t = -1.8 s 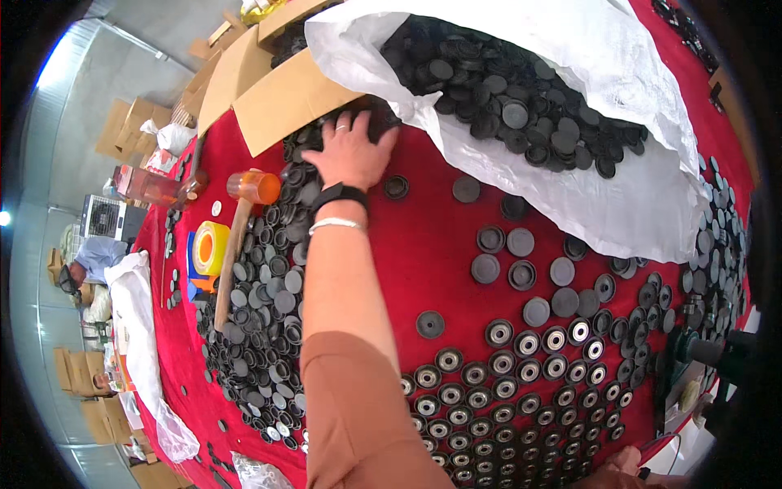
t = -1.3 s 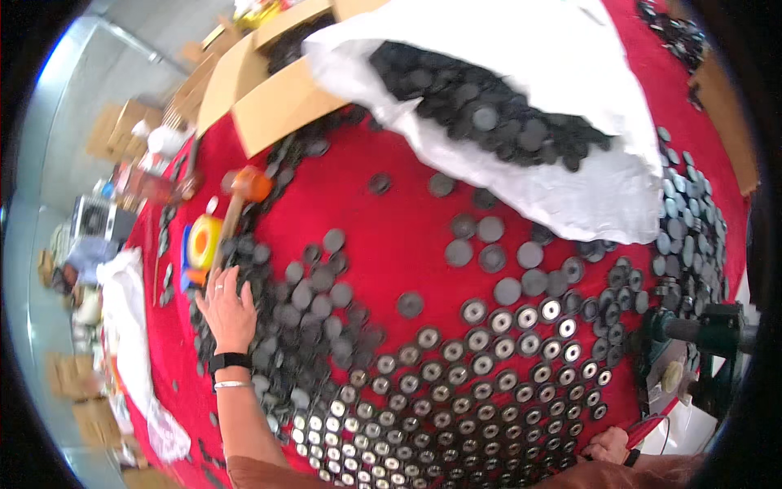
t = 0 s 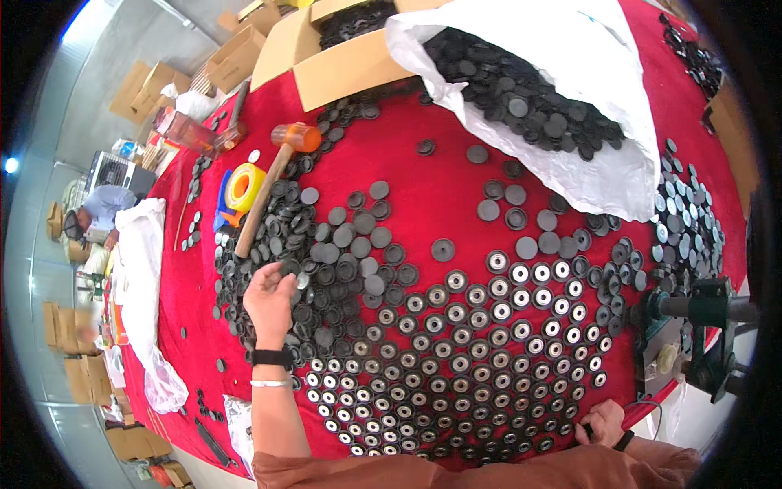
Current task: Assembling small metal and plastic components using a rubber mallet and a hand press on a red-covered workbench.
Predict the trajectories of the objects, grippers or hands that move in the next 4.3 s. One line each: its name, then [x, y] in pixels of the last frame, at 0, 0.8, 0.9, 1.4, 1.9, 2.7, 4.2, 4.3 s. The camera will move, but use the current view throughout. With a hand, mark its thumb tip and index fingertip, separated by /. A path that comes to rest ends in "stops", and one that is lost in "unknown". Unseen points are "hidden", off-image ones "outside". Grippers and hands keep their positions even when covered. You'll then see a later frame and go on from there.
black plastic cap: [288, 268] [433, 269] [471, 280] hidden hidden hidden hidden hidden
left hand: [292, 275]/[287, 267] [431, 274]/[431, 260] [466, 282]/[468, 267] [511, 217]/[520, 193] [347, 246]/[357, 225] [312, 224]/[322, 199] [359, 313]/[355, 297] [360, 313]/[356, 297]

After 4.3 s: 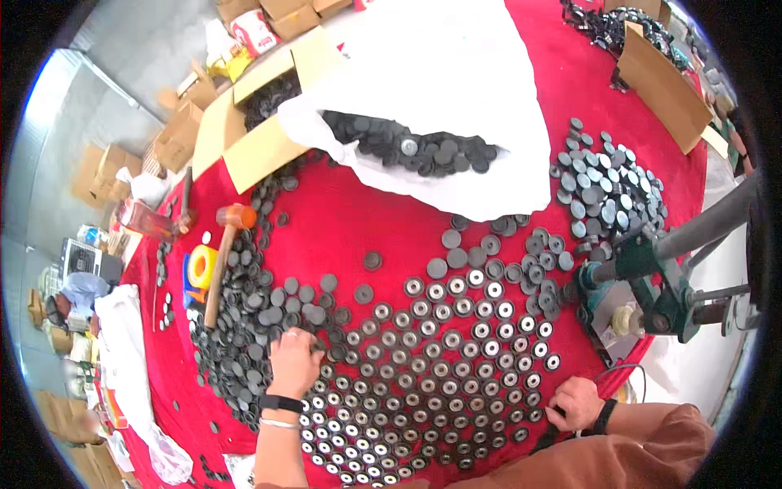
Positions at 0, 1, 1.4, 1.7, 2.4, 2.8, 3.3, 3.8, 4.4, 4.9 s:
black cap with center hole: [363, 293] [363, 293] [360, 291] [473, 297] hidden hidden hidden hidden hidden hidden
left hand: [319, 358]/[311, 344] [294, 206]/[293, 208] [364, 299]/[352, 280] [474, 306]/[460, 287] [286, 299]/[273, 277] [367, 268]/[342, 243] unknown
right hand: [548, 411]/[554, 406] [547, 413]/[553, 408] [545, 413]/[553, 408] [542, 414]/[549, 409] [540, 409]/[548, 403] [453, 210]/[454, 198] [463, 259]/[450, 235] [542, 225]/[537, 217] [478, 232]/[482, 225] [438, 111]/[447, 102]

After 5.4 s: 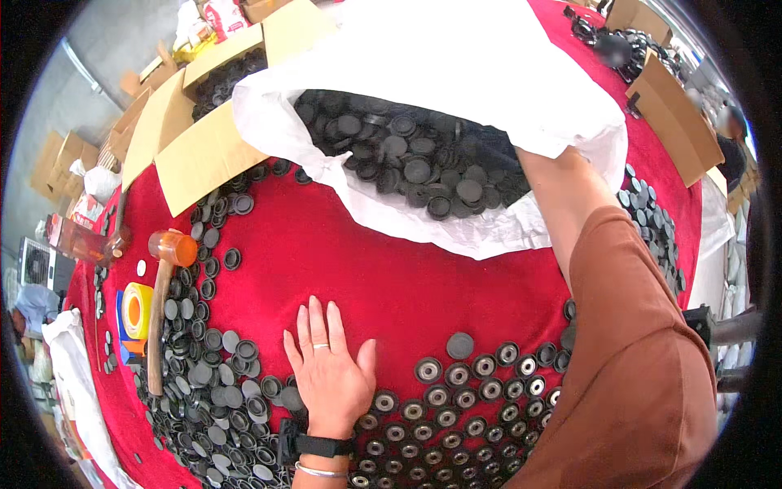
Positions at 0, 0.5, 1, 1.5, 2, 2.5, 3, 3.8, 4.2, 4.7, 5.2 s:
bunch of black plastic caps: [428, 153] [403, 218] [405, 276] [404, 254] [392, 308] [378, 316] [382, 328] outside stops
black plastic cap: hidden hidden hidden hidden hidden [438, 421] [438, 421] [430, 454] outside outside outside
left hand: [368, 346]/[328, 305] [364, 337]/[317, 302] [367, 336]/[318, 300] [369, 335]/[319, 297] [366, 340]/[321, 299] [296, 356]/[279, 333] [384, 379]/[356, 330] outside/[363, 479] outside outside outside
right hand: [418, 111]/[430, 93] [385, 208]/[379, 163] [355, 193]/[359, 152] [349, 181]/[347, 136] [401, 299]/[366, 262] [301, 242]/[298, 236] [420, 334]/[416, 311] [425, 485]/[418, 473] [375, 425]/[378, 403] [376, 433]/[375, 430] [349, 420]/[338, 405]

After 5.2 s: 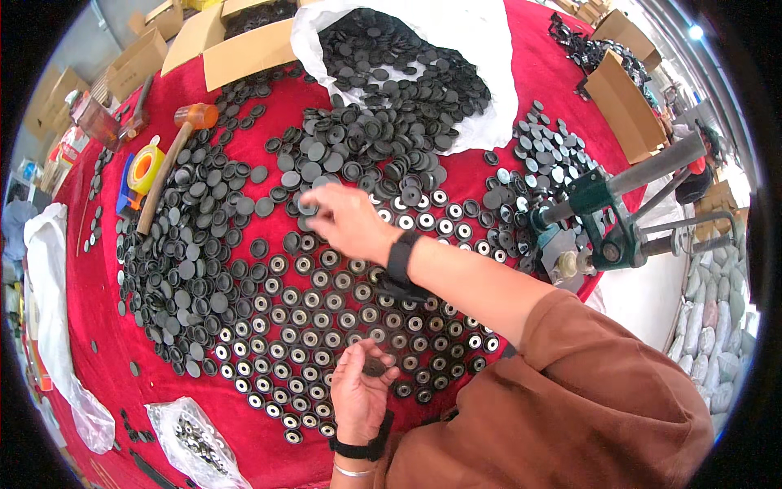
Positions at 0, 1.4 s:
black plastic cap: [374, 366] [357, 360]
left hand: [351, 347]/[366, 343] [339, 333]/[352, 331]
right hand: [313, 229]/[308, 212] [316, 194]/[310, 189]

